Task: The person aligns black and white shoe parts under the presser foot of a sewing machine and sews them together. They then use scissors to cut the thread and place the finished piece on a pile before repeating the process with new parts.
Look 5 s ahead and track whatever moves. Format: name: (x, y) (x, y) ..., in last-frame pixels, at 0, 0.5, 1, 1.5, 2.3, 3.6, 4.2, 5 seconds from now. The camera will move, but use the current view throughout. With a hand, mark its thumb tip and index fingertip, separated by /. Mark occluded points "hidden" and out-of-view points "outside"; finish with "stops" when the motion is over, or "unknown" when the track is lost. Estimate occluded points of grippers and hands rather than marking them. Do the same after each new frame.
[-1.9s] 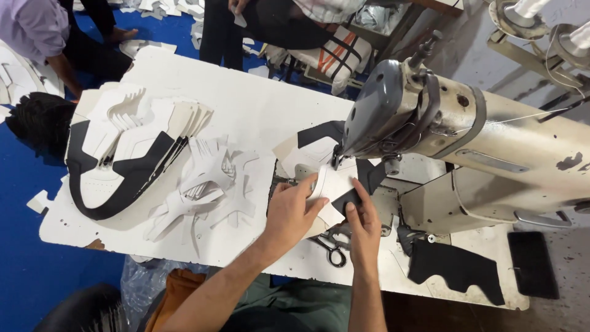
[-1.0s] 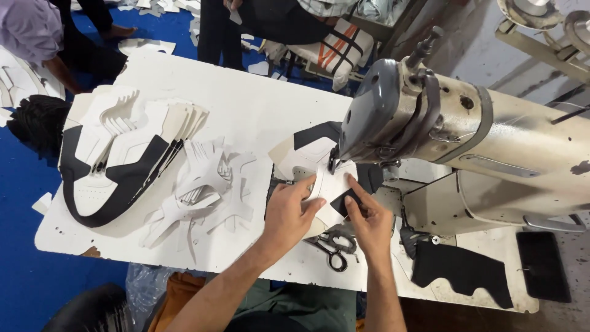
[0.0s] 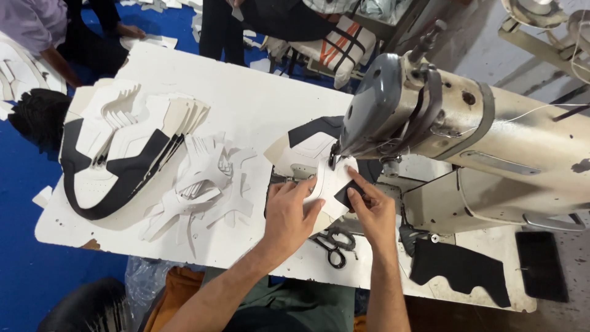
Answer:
black and white shoe upper: (324, 164) (327, 161) (334, 163) (351, 167) (343, 172) (335, 169) (321, 166) (321, 166)
black and white shoe upper: (115, 152) (115, 152) (115, 152) (115, 152) (115, 152) (115, 152) (121, 142) (300, 243)
left hand: (321, 202)/(315, 180) (327, 185)/(321, 166) (327, 165)/(326, 153) (326, 150)/(335, 141) (311, 194)/(306, 180) (324, 169)/(321, 179) (119, 150)/(78, 153) (276, 254)/(263, 237)
right hand: (349, 191)/(351, 171) (352, 178)/(354, 163) (352, 171)/(350, 161) (354, 173)/(359, 159) (354, 180)/(361, 163) (488, 229)/(537, 234) (264, 289)/(254, 282) (345, 270)/(359, 254)

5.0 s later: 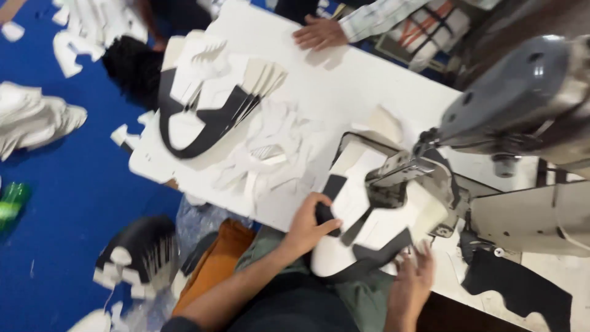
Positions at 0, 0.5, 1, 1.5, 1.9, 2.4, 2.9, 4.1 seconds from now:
black and white shoe upper: (373, 217) (364, 206) (367, 211) (372, 210) (377, 212) (382, 217) (378, 215) (374, 215)
white Y-shaped overlay piece: (255, 166) (255, 166) (262, 165) (349, 197) (355, 199) (361, 202) stops
left hand: (339, 223)/(327, 204) (275, 179)/(275, 164) (250, 161)/(246, 146) (323, 206)/(334, 203) (332, 197)/(338, 188) (348, 202)/(352, 187) (347, 203)/(343, 197) (339, 204)/(336, 190)
right hand: (401, 255)/(418, 242) (362, 226)/(371, 210) (358, 228)/(361, 215) (358, 228)/(358, 215) (371, 229)/(367, 217) (373, 226)/(367, 223) (376, 228)/(371, 219) (372, 228)/(371, 221)

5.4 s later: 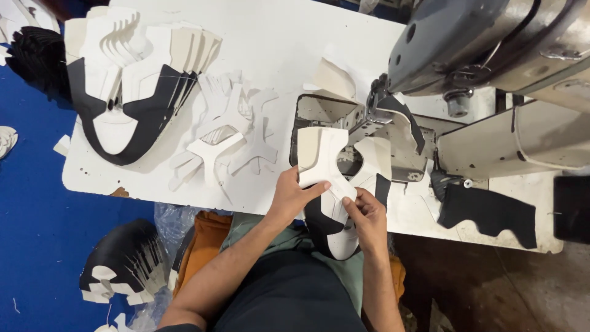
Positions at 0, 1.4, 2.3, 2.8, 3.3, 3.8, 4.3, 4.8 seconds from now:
black and white shoe upper: (343, 190) (341, 194) (342, 191) (342, 198) (342, 197) (343, 197) (344, 198) (363, 182)
white Y-shaped overlay piece: (326, 172) (325, 175) (328, 175) (327, 185) (327, 186) (327, 186) (330, 187) (360, 158)
left hand: (328, 185)/(324, 173) (326, 186)/(321, 176) (308, 183)/(310, 184) (322, 172)/(322, 162) (321, 167)/(322, 160) (321, 167)/(322, 160) (325, 164)/(326, 160) (362, 129)/(361, 127)
right hand: (345, 199)/(344, 193) (343, 204)/(341, 198) (347, 203)/(346, 196) (344, 214)/(343, 207) (345, 215)/(345, 208) (345, 215)/(346, 208) (347, 215)/(348, 208) (372, 200)/(373, 195)

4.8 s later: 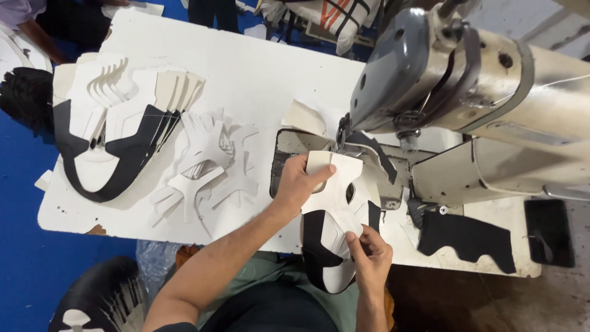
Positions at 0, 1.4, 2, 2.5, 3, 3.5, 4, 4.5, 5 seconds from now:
black and white shoe upper: (337, 217) (344, 202) (339, 206) (340, 206) (342, 196) (337, 189) (327, 184) stops
white Y-shaped overlay piece: (334, 194) (341, 176) (342, 180) (342, 175) (345, 164) (347, 157) stops
left hand: (332, 169)/(332, 166) (328, 187)/(319, 181) (338, 164)/(324, 153) (332, 164)/(331, 156) (335, 149)/(331, 144) (335, 135)/(331, 130) (339, 153)/(323, 119) (345, 163)/(325, 123) (339, 163)/(328, 155)
right hand: (348, 234)/(350, 229) (356, 215)/(354, 208) (354, 218)/(354, 212) (356, 213)/(354, 208) (361, 195)/(359, 191) (355, 186)/(354, 188) (342, 182)/(339, 185) (347, 198)/(340, 195) (344, 181)/(333, 189)

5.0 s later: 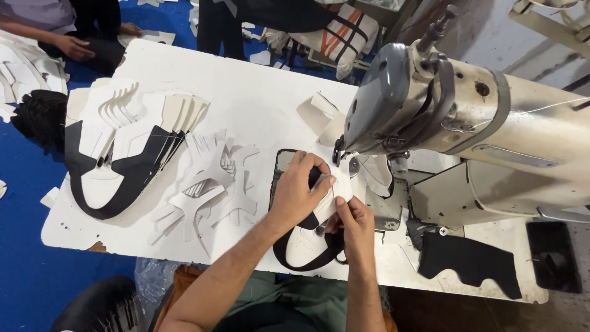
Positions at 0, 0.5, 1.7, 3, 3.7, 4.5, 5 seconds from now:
black and white shoe upper: (323, 116) (323, 116) (323, 116) (290, 132) (190, 142) (200, 127) (299, 85)
black and white shoe upper: (323, 201) (316, 189) (336, 183) (343, 182) (343, 182) (343, 182) (338, 177)
white Y-shaped overlay piece: (339, 172) (339, 158) (300, 144) (301, 177) (301, 177) (301, 177) (335, 187)
black-handled scissors: (341, 258) (341, 258) (341, 258) (317, 244) (264, 246) (286, 242) (333, 232)
left hand: (333, 179)/(322, 172) (331, 160)/(326, 149) (313, 178)/(311, 166) (276, 131)/(281, 135) (232, 180)/(214, 164) (227, 134)/(213, 116) (325, 204)/(314, 192)
right hand: (339, 197)/(329, 205) (336, 181)/(326, 193) (515, 206)/(564, 195) (344, 253)/(347, 237) (272, 244)/(289, 236) (285, 240)/(298, 240) (365, 233)/(380, 212)

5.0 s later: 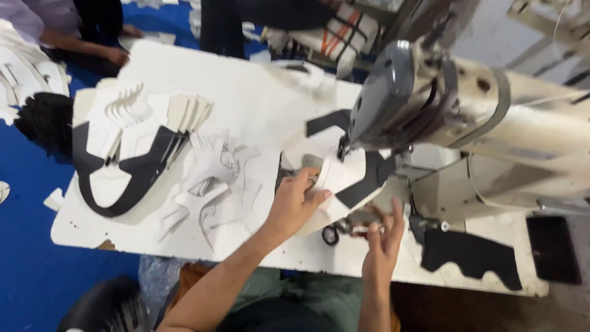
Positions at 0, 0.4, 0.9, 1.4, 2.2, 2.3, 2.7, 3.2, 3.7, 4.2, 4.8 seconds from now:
black and white shoe upper: (339, 166) (341, 163) (333, 159) (331, 154) (343, 155) (349, 159) (345, 161) (345, 158) (347, 157) (344, 151) (349, 155)
white Y-shaped overlay piece: (337, 175) (339, 172) (337, 174) (339, 164) (337, 157) (339, 157) (324, 144) (328, 146) (332, 143) hidden hidden
left hand: (327, 193)/(316, 181) (335, 199)/(323, 172) (331, 198)/(323, 176) (335, 178)/(327, 156) (334, 151)/(335, 133) (332, 149)/(340, 133) (339, 166)/(338, 162) (329, 161)/(337, 172) (334, 153)/(335, 164) (332, 145)/(332, 155) (154, 135)/(107, 131)
right hand: (367, 220)/(381, 200) (358, 193)/(361, 174) (357, 192)/(363, 171) (358, 175)/(365, 156) (356, 165)/(364, 149) (356, 168)/(366, 151) (358, 172)/(369, 153) (361, 171)/(372, 151) (358, 169)/(372, 149) (499, 194)/(543, 199) (397, 245)/(397, 235)

